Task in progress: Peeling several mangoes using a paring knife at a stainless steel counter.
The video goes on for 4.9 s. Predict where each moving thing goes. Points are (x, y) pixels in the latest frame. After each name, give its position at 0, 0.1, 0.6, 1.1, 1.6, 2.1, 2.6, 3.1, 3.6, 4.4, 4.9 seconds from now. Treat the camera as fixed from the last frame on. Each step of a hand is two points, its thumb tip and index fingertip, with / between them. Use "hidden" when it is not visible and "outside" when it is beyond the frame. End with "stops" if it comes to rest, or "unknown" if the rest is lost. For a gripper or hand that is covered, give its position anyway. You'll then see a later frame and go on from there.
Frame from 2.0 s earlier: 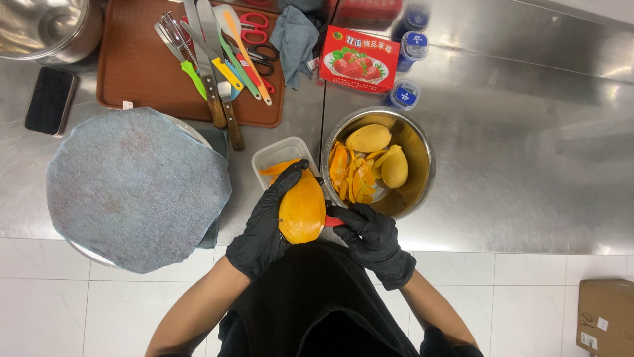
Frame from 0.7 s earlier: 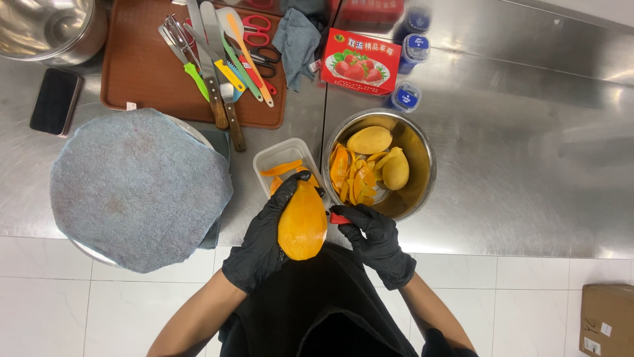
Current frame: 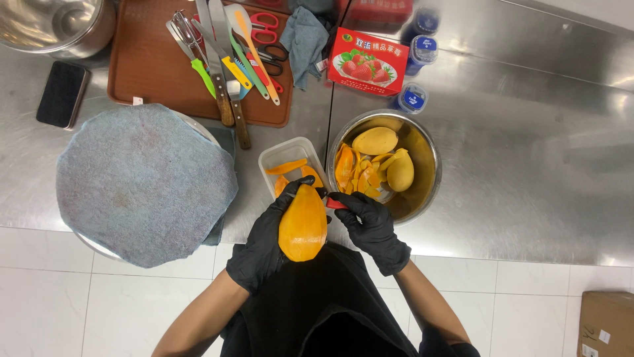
peeled mango: (303, 224) (302, 221) (286, 208) (288, 202) (282, 206) (288, 196) (300, 214) (297, 194) (300, 196) (302, 208) (303, 209)
red-handled paring knife: (332, 203) (326, 198) (313, 185) (299, 185) (307, 178) (319, 188) (317, 193) (335, 229) (336, 235) (335, 234) (329, 230)
broad mango slice: hidden hidden hidden hidden (290, 182) (296, 160) stops
left hand: (289, 191)/(311, 182) (285, 189)/(309, 184) (269, 181)/(289, 175) (277, 177)/(283, 169) (276, 182)/(283, 173) (267, 178)/(282, 165) (292, 177)/(305, 175) (288, 153)/(313, 155) (291, 155)/(309, 155) (290, 166)/(309, 165) (286, 168)/(304, 167)
right hand: (336, 211)/(332, 194) (330, 209)/(326, 191) (319, 195)/(316, 180) (288, 215)/(296, 179) (298, 204)/(303, 173) (320, 200)/(311, 194) (318, 214)/(309, 201) (343, 243)/(339, 217) (347, 248)/(341, 223) (342, 240)/(341, 221) (337, 236)/(333, 219)

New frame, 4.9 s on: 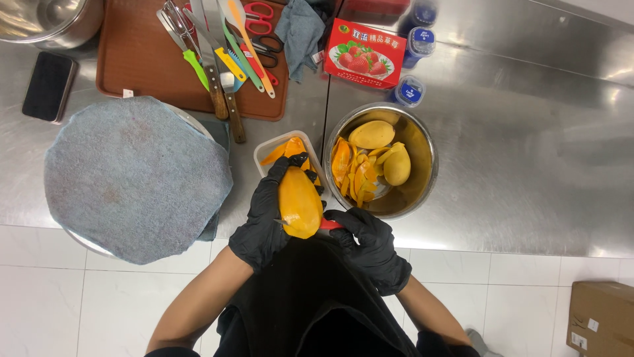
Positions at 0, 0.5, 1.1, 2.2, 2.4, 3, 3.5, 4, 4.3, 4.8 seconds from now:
peeled mango: (300, 203) (301, 213) (296, 219) (304, 222) (306, 222) (307, 225) (310, 229) (305, 223) (298, 222) (290, 214)
red-handled paring knife: (326, 224) (329, 230) (329, 229) (332, 220) (332, 221) (333, 217) (335, 212) (325, 205) (322, 200) (310, 189)
left hand: (283, 161)/(301, 161) (293, 169)/(313, 171) (297, 174)/(313, 179) (297, 177)/(315, 180) (297, 177)/(320, 179) (298, 180)/(317, 183) (296, 178)/(316, 179) (286, 170)/(305, 170) (281, 178)/(304, 176) (274, 176)/(299, 172)
right hand: (335, 230)/(330, 213) (338, 237)/(336, 219) (338, 236)/(335, 219) (342, 227)/(339, 210) (340, 226)/(337, 209) (340, 223)/(338, 208) (342, 218)/(340, 202) (329, 211)/(327, 197) (329, 208)/(327, 194) (319, 198)/(317, 186)

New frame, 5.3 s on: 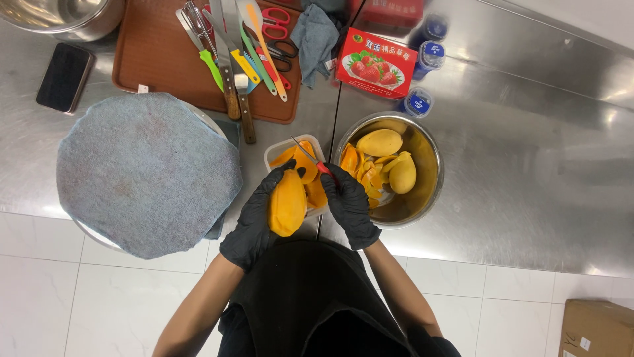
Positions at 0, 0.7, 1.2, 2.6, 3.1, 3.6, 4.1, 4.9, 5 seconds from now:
peeled mango: (287, 203) (283, 183) (307, 181) (316, 195) (311, 204) (292, 207) (288, 211) (279, 215) (280, 215)
red-handled paring knife: (321, 167) (329, 215) (335, 219) (336, 222) (333, 224) (325, 214) (317, 208) (309, 196) (308, 195)
left hand: (278, 175)/(291, 169) (275, 158)/(284, 150) (295, 151)/(308, 155) (309, 172)/(312, 160) (305, 182)/(307, 166) (282, 181)/(291, 168) (277, 182)/(287, 170) (269, 182)/(286, 183) (269, 183)/(286, 183)
right hand: (323, 179)/(326, 166) (330, 223)/(329, 202) (341, 227)/(343, 203) (342, 228)/(343, 207) (339, 230)/(338, 209) (333, 220)/(329, 199) (325, 217)/(323, 195) (316, 206)/(315, 184) (314, 205)/(313, 185)

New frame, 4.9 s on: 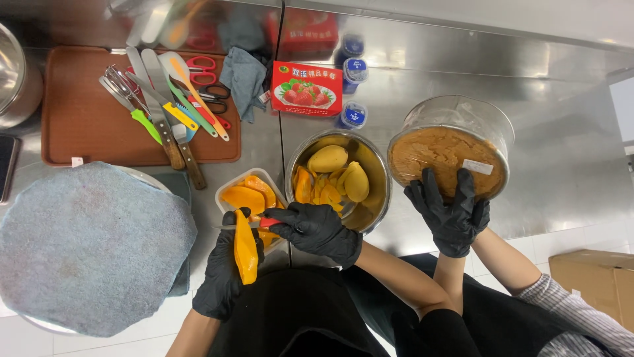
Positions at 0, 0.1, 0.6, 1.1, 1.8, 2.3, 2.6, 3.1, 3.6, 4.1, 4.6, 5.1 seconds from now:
peeled mango: (245, 248) (246, 248) (249, 253) (256, 230) (231, 223) (252, 221) (247, 214) (248, 221) (260, 230) (261, 238) (269, 242) (258, 243)
red-handled paring knife: (265, 223) (263, 223) (267, 219) (269, 193) (283, 206) (274, 227) (277, 244) (279, 250) (280, 247) (283, 236) (280, 227) (281, 215)
left hand: (227, 218)/(246, 214) (228, 219)/(246, 215) (236, 217)/(255, 217) (238, 208)/(245, 201) (212, 209)/(238, 184) (235, 200)/(250, 190) (227, 194)/(245, 189) (223, 197)/(243, 192) (236, 205)/(252, 201) (240, 208)/(257, 203) (251, 211)/(266, 205) (242, 211)/(265, 211)
right hand: (274, 231)/(268, 210) (272, 231)/(266, 212) (278, 228)/(270, 210) (274, 205)/(270, 195) (292, 221)/(286, 209) (278, 238)/(272, 221) (285, 250)/(277, 231) (287, 254)/(280, 236) (288, 252)/(280, 231) (292, 241)/(284, 222) (290, 232)/(281, 216) (290, 222)/(287, 207)

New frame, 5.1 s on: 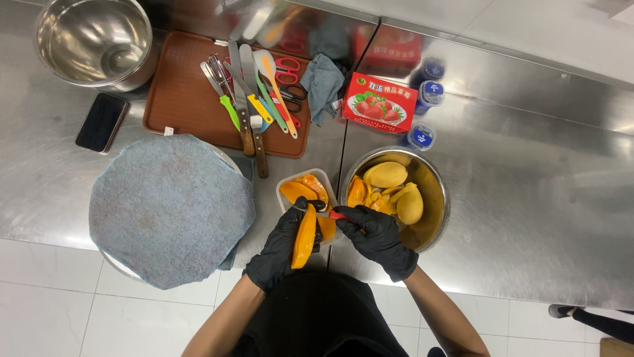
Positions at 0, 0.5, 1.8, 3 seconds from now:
peeled mango: (304, 237) (302, 228) (390, 203) (390, 203)
red-handled paring knife: (333, 215) (321, 202) (410, 216) (369, 217)
left hand: (297, 203)/(316, 208) (290, 201)/(308, 200) (305, 218)/(312, 204) (296, 130)/(289, 124)
right hand: (340, 223)/(340, 209) (327, 212)/(325, 202) (403, 223)/(393, 217) (367, 233)/(371, 218)

